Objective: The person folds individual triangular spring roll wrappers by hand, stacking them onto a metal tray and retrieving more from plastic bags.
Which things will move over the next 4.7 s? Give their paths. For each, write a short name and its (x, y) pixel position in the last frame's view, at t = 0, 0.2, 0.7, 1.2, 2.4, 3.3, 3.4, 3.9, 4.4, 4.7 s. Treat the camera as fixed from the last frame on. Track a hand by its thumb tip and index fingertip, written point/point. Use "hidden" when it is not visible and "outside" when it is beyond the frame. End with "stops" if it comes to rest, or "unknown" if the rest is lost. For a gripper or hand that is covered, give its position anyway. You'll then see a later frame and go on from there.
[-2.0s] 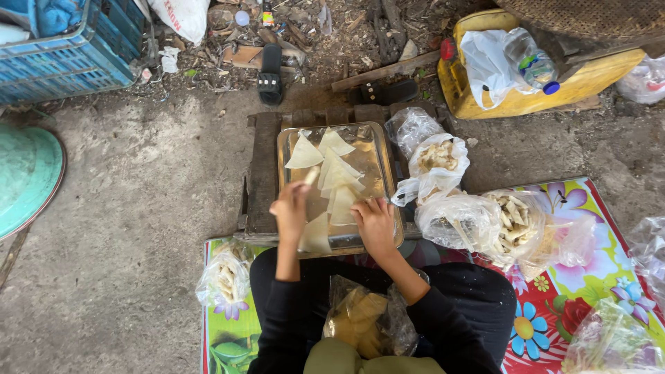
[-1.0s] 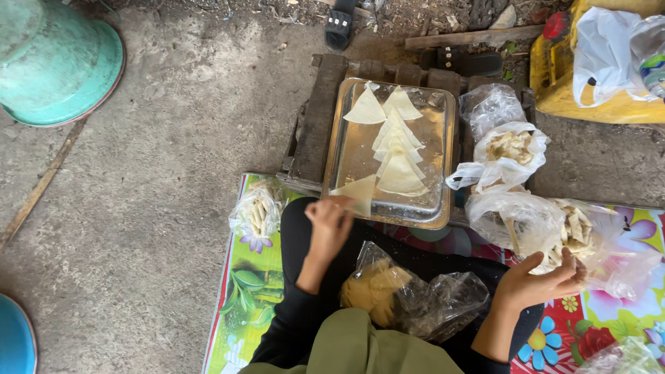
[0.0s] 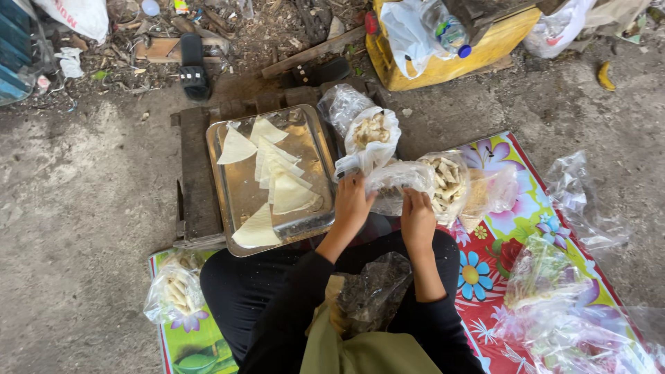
small wooden spoon: hidden hidden hidden hidden (309, 198) (304, 205) (305, 205) (398, 198) (381, 200) (370, 204)
left hand: (374, 191)/(363, 176) (367, 173)/(360, 168) (393, 161)/(395, 145) (387, 164)/(392, 146) (283, 213)/(282, 209) (285, 226)/(281, 213) (286, 227)/(283, 212) (290, 226)/(292, 213) (294, 221)/(294, 212) (296, 223)/(294, 214)
right hand: (406, 195)/(408, 190) (408, 194)/(407, 186) (404, 192)/(404, 186) (398, 189)/(394, 186) (334, 199)/(329, 198) (334, 212)/(330, 206) (333, 212)/(329, 205) (427, 209)/(423, 208) (382, 205)/(387, 185) (403, 197)/(415, 178)

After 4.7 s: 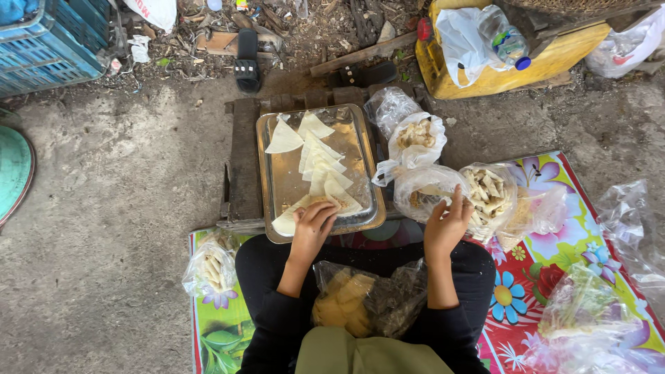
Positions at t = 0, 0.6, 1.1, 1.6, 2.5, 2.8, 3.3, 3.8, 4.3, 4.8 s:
triangular spring roll wrapper: (338, 199) (336, 201) (334, 201) (331, 196) (331, 189) (334, 186) (332, 185) (334, 180) stops
left hand: (334, 216)/(333, 208) (332, 217)/(332, 207) (330, 217)/(330, 208) (327, 219)/(327, 209) (328, 205)/(327, 202) (330, 196)/(330, 194) (325, 203)/(328, 194) (328, 197)/(331, 187) (326, 195)/(328, 185) (327, 190)/(331, 182)
right hand: (444, 203)/(459, 185) (441, 207)/(456, 207) (370, 219)/(369, 214) (337, 214)/(337, 200) (333, 207)/(335, 201) (335, 201)/(338, 196) (337, 203)/(339, 195) (339, 192)/(340, 188) (338, 190)/(336, 183) (336, 187)/(338, 181)

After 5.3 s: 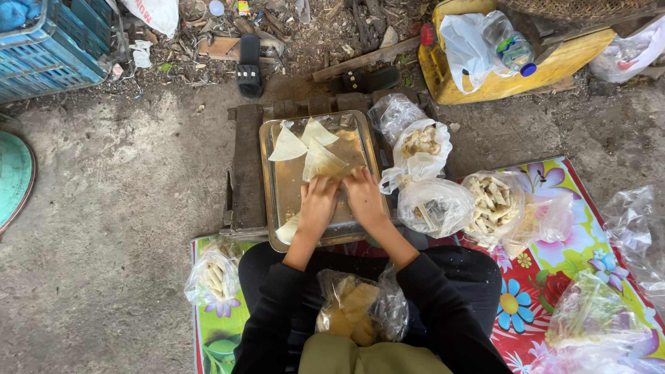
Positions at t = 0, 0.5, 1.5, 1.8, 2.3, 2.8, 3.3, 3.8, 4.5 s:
triangular spring roll wrapper: (341, 178) (342, 172) (284, 226) (205, 284) hidden hidden hidden hidden hidden
clear plastic bag of spring rolls: (213, 274) (213, 274) (213, 274) (213, 274) (210, 279) (208, 271) (218, 266) (177, 259) (186, 267)
left hand: (335, 194)/(337, 183) (336, 186)/(339, 173) (278, 239)/(282, 232) (207, 285)/(199, 280) (207, 285)/(210, 287) (184, 285)/(187, 285) (240, 275)/(248, 270) (191, 275)/(199, 274) (262, 265)/(259, 258)
right hand: (347, 187)/(346, 184) (346, 175)/(345, 172) (398, 218)/(396, 206) (433, 242)/(432, 229) (464, 247)/(464, 232) (248, 274)/(236, 270) (258, 246)/(250, 243) (291, 235)/(286, 231) (337, 240)/(332, 236)

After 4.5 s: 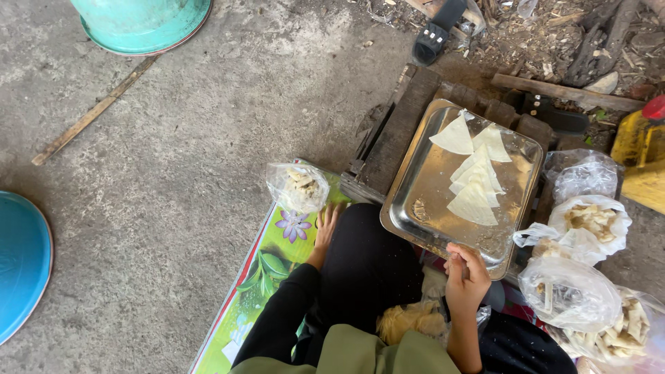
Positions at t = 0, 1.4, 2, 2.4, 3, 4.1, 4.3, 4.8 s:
triangular spring roll wrapper: hidden hidden hidden hidden hidden (439, 263) (439, 277) (449, 271)
clear plastic bag of spring rolls: (298, 187) (298, 187) (298, 187) (298, 187) (294, 187) (318, 190) (319, 197) (319, 197)
left hand: (343, 220)/(344, 212) (307, 210)/(305, 209) (305, 221)/(300, 213) (286, 202)/(298, 197) (298, 192)/(299, 186) (329, 204)/(326, 197) (389, 246)/(393, 238) (439, 269)/(440, 274)
right hand: (456, 255)/(453, 248) (491, 278)/(489, 270) (454, 271)/(452, 261) (469, 279)/(468, 267) (452, 271)/(447, 265) (439, 263)/(441, 261) (452, 281)/(452, 279) (445, 291)/(456, 277)

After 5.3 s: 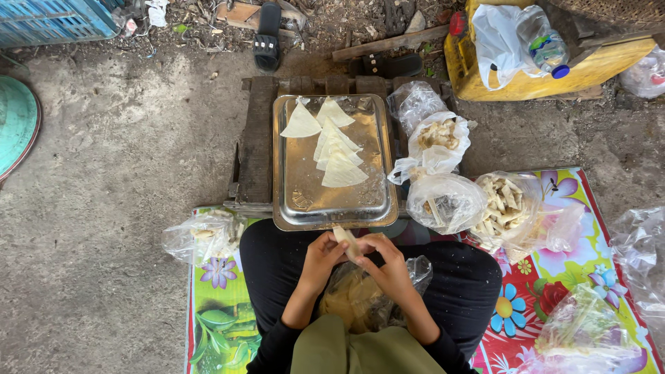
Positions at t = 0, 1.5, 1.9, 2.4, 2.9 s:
triangular spring roll wrapper: (347, 242) (301, 238) (306, 229) (312, 182) (303, 190)
triangular spring roll wrapper: (343, 172) (341, 191) (345, 191) stops
left hand: (343, 243)/(346, 242) (290, 238)/(297, 232) (293, 230)/(300, 223) (296, 174)/(304, 179) (288, 200)/(281, 210)
right hand: (355, 260)/(360, 244) (341, 206)/(344, 203) (339, 212)/(339, 202) (439, 157)/(427, 144) (432, 141)/(429, 132)

